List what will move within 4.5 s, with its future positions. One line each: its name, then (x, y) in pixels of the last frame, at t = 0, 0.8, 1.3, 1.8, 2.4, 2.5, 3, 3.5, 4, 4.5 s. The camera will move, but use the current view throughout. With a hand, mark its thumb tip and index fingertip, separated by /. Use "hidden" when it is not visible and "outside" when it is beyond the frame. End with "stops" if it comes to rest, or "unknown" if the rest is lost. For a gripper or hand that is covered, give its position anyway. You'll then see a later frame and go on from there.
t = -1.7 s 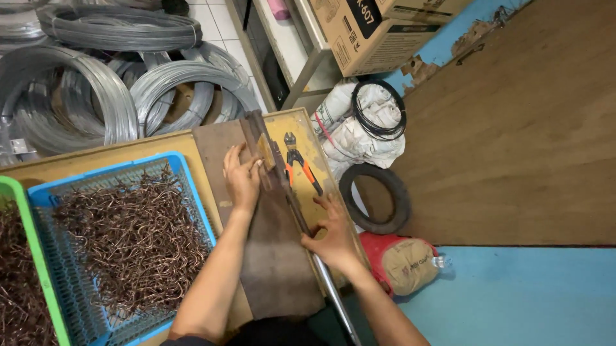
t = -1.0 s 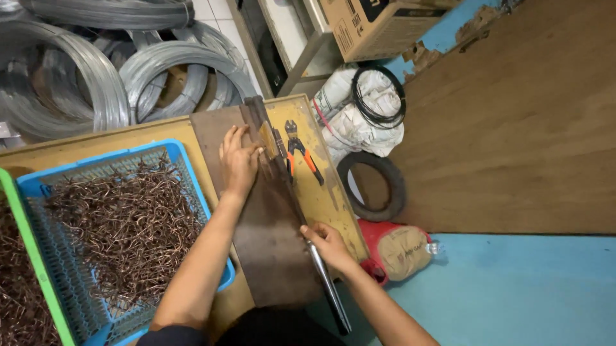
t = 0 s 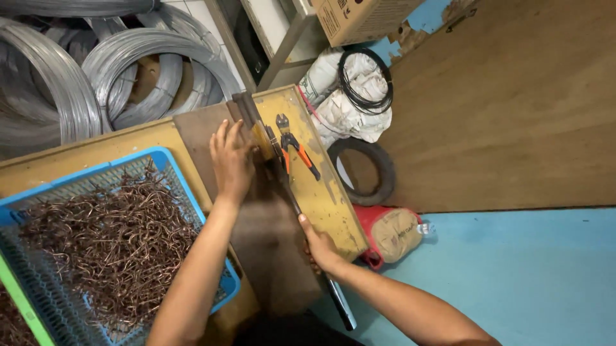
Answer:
long metal press lever: (299, 213) (297, 214) (296, 213) (295, 212) (302, 220) (307, 224) (316, 206) (316, 207) (306, 218) (297, 217)
small copper wire hook: hidden hidden hidden hidden (256, 151) (256, 155) (262, 162) (268, 168) (262, 193) (268, 211)
left hand: (254, 150)/(254, 148) (254, 155)/(258, 154) (248, 156)/(259, 150) (242, 157)/(260, 139) (256, 155)/(253, 153) (258, 160)/(255, 155) (260, 164)/(258, 160) (268, 168)/(266, 164) (252, 200)/(251, 196) (261, 217)/(258, 212)
right hand: (300, 218)/(303, 251) (300, 218)/(310, 246) (299, 216)/(307, 248) (299, 216)/(308, 249) (301, 233)/(311, 229) (303, 232)/(313, 229) (316, 216)/(324, 218) (314, 219)/(322, 218) (305, 227)/(314, 223) (297, 227)/(305, 224)

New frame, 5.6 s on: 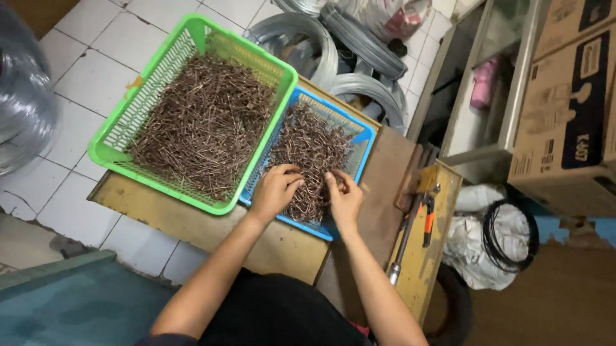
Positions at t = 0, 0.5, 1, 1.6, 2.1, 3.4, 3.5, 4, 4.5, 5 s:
long metal press lever: (402, 245) (402, 245) (402, 245) (402, 245) (410, 244) (444, 244) (444, 244) (430, 245) (416, 245) (416, 246)
small copper wire hook: hidden hidden (243, 133) (277, 147) (392, 178) (411, 184) (410, 186) (415, 184) (414, 183) (421, 182)
left hand: (302, 182)/(303, 179) (222, 154)/(221, 148) (228, 155)/(217, 138) (267, 151)/(269, 146) (390, 179)/(392, 176) (406, 182)/(405, 181) (406, 184)/(405, 182) (412, 185)/(410, 182) (411, 183)/(412, 182) (419, 184)/(420, 180)
right hand: (328, 177)/(334, 172) (238, 153)/(242, 140) (245, 126)/(249, 118) (288, 147)/(294, 136) (407, 247)/(416, 246) (431, 248)/(427, 255) (429, 249)/(426, 257) (418, 246)/(415, 253) (407, 249)/(403, 255) (424, 248)/(380, 259)

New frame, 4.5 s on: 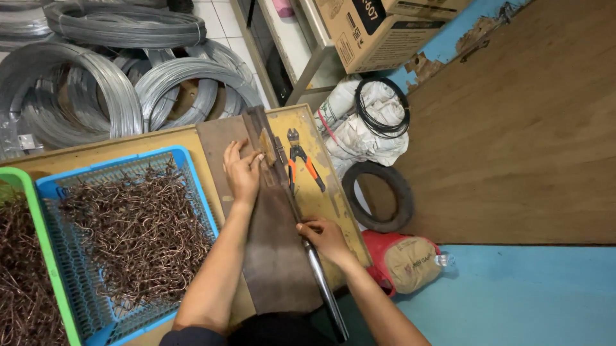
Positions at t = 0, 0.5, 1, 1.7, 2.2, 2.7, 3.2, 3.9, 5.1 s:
long metal press lever: (298, 219) (301, 218) (298, 214) (295, 211) (298, 212) (296, 210) (296, 212) (302, 222) (310, 204)
small copper wire hook: (264, 155) (266, 152) (266, 152) hidden hidden hidden hidden (265, 155) (273, 166)
left hand: (261, 157)/(261, 155) (266, 155)/(264, 151) (265, 155)/(263, 152) (261, 156)/(271, 148) (259, 162)/(269, 155) (258, 159)/(273, 139) (267, 153)/(266, 150) (267, 159)/(266, 154) (272, 170)/(270, 166)
right hand: (296, 226)/(300, 230) (307, 213)/(288, 247) (299, 209)/(302, 245) (299, 213)/(303, 245) (301, 217)/(306, 246) (298, 214)/(305, 243) (300, 216)/(303, 247) (297, 228)/(306, 225) (307, 211)/(318, 221)

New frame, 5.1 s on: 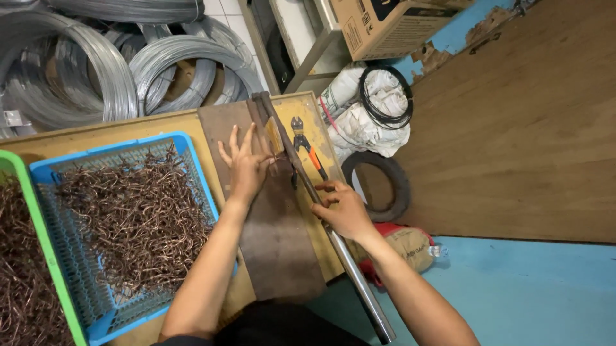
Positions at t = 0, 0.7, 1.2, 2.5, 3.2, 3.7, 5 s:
long metal press lever: (316, 200) (302, 212) (300, 215) (300, 215) (300, 215) (300, 215) (306, 213)
small copper wire hook: (276, 158) (266, 188) (266, 215) hidden hidden hidden hidden
small copper wire hook: hidden hidden hidden hidden hidden (33, 315) (260, 155)
left hand: (275, 162)/(273, 158) (261, 193)/(261, 188) (260, 220)/(260, 215) outside outside (18, 340)/(10, 331) (246, 157)/(247, 156)
right hand: (311, 207)/(323, 217) (299, 218)/(307, 220) (272, 211)/(268, 198) (32, 316)/(14, 315) outside (42, 296)/(38, 288) (299, 221)/(308, 218)

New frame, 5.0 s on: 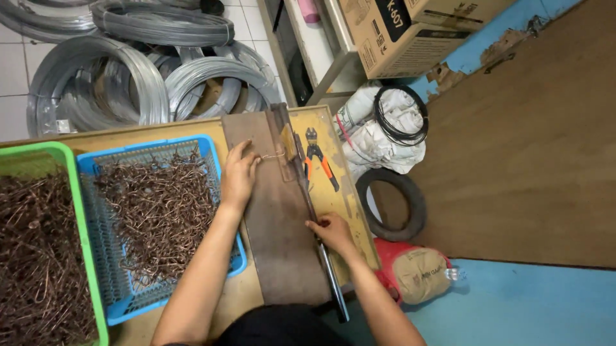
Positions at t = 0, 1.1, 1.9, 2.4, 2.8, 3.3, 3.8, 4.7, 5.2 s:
long metal press lever: (313, 215) (321, 201) (313, 213) (312, 213) (309, 206) stops
small copper wire hook: (271, 157) (276, 153) (282, 149) (283, 148) (284, 148) hidden hidden hidden hidden
left hand: (259, 158)/(259, 158) (268, 155)/(268, 156) (280, 152)/(279, 149) (281, 151)/(281, 147) (282, 151)/(282, 147) (281, 152)/(281, 147) (279, 155)/(281, 156) (285, 150)/(283, 150) (284, 152)/(283, 150)
right hand: (306, 224)/(316, 222) (317, 210)/(323, 216) (306, 221)/(315, 226) (319, 210)/(299, 235) (314, 204)/(309, 243) (311, 213)/(312, 245) (311, 214)/(314, 243) (308, 215)/(310, 244) (306, 215)/(309, 250)

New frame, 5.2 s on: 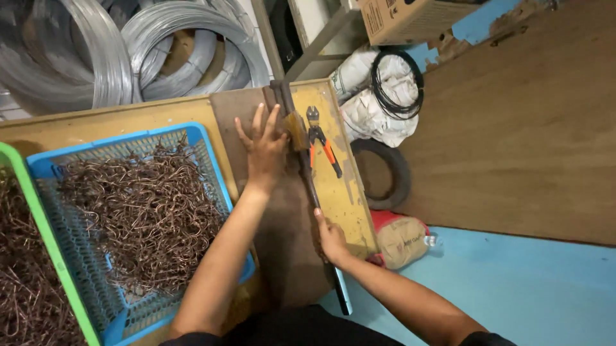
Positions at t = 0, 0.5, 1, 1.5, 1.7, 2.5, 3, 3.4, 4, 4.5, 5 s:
long metal press lever: (316, 204) (317, 204) (318, 208) (331, 209) (339, 201) (325, 205) (317, 208) (317, 208) (313, 212) stops
small copper wire hook: hidden hidden hidden (287, 140) (287, 144) (281, 173) (280, 180) (270, 176) hidden hidden hidden
left hand: (289, 142)/(288, 140) (289, 138)/(290, 138) (291, 143)/(288, 140) (287, 144)/(287, 139) (287, 147)/(288, 142) (275, 177)/(273, 174) (275, 184)/(274, 180) (262, 183)/(259, 178) (178, 209)/(175, 208) (36, 265)/(21, 263) outside
right hand: (314, 213)/(316, 246) (316, 210)/(316, 238) (312, 214)/(316, 225) (327, 211)/(331, 223) (335, 207)/(339, 220) (324, 212)/(330, 221) (315, 215)/(321, 221) (314, 214)/(322, 217) (308, 210)/(320, 189) (268, 212)/(268, 197) (37, 241)/(14, 229)

